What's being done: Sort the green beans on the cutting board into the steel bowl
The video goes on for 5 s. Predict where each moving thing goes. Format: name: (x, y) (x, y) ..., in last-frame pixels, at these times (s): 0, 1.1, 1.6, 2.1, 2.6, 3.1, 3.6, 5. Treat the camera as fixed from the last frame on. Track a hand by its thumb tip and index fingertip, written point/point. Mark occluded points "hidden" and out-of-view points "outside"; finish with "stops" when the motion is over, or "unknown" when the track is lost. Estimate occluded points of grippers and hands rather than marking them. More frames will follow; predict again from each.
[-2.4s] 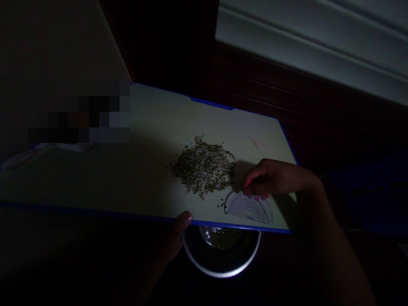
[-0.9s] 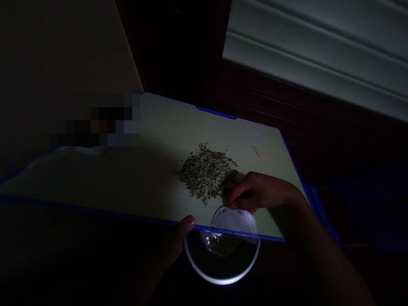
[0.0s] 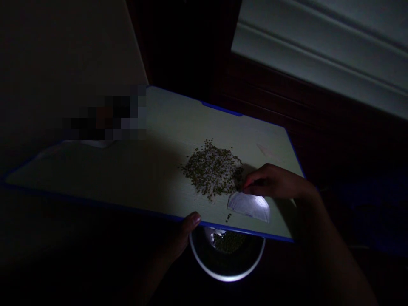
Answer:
clear plastic protractor: (249, 206) (232, 217) (243, 207) (263, 197) (263, 196) (262, 192) (273, 184) (256, 164)
right hand: (246, 196)/(244, 197) (233, 207)/(229, 209) (240, 197)/(238, 197) (266, 185)/(267, 188) (263, 184)/(265, 187) (268, 181)/(269, 182) (276, 171)/(278, 174) (268, 160)/(260, 158)

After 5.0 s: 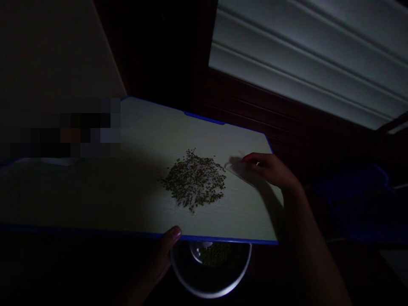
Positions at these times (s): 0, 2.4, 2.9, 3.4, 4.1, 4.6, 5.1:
clear plastic protractor: (238, 169) (249, 171) (246, 194) (244, 207) (248, 221) (245, 227) (246, 217)
left hand: (182, 226)/(181, 237) (179, 225)/(183, 216) (182, 222)/(189, 224) (185, 221)/(193, 221) (184, 222)/(188, 224) (183, 222)/(186, 224) unknown
right hand: (249, 165)/(242, 163) (254, 167)/(251, 163) (256, 190)/(252, 187) (253, 202)/(249, 199) (256, 216)/(257, 217) (255, 219)/(257, 224) (257, 211)/(256, 213)

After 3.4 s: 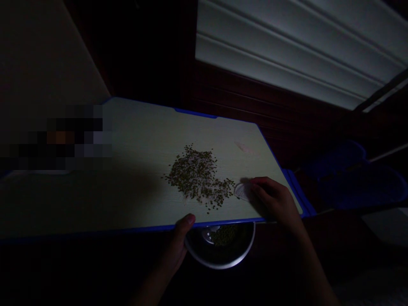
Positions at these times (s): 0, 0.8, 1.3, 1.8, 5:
clear plastic protractor: (245, 192) (250, 204) (249, 209) (248, 201) (244, 193)
right hand: (253, 187)/(249, 185) (257, 198)/(258, 199) (256, 201)/(259, 205) (257, 194)/(257, 196) (253, 190)/(250, 186)

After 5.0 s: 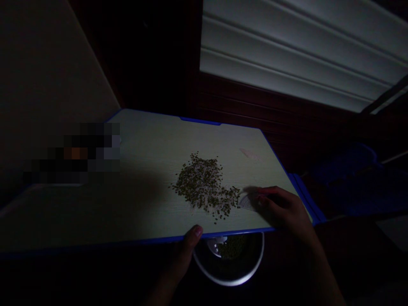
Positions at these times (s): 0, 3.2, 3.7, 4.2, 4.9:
clear plastic protractor: (251, 201) (248, 222) (234, 206) (222, 190) (245, 172)
right hand: (261, 198)/(257, 193) (267, 224)/(252, 225) unknown

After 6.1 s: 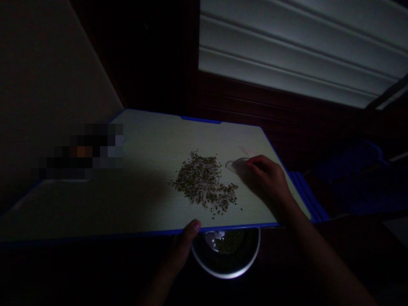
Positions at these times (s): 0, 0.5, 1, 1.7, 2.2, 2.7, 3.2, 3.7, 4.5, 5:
clear plastic protractor: (238, 167) (249, 176) (256, 194) (255, 194) (253, 191) (253, 194) (254, 196) (251, 197) (251, 193) (251, 193)
right hand: (249, 165)/(247, 166) (257, 175)/(255, 175) (270, 188)/(261, 189) (267, 187)/(264, 192) (265, 190)/(263, 189) (267, 190)/(264, 190) (268, 189)/(266, 194) (264, 196)/(265, 195) (267, 190)/(261, 186) (264, 192)/(260, 186)

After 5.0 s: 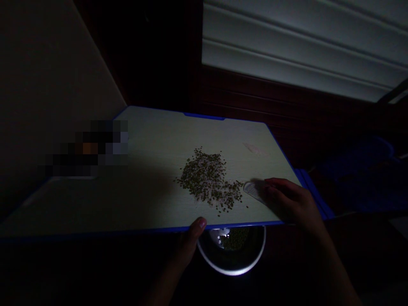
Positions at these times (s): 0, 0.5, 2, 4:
clear plastic protractor: (256, 190) (256, 193) (254, 199) (252, 212)
right hand: (270, 190)/(265, 184) (271, 192)/(266, 186) (266, 198)/(259, 190) (265, 207)/(255, 203)

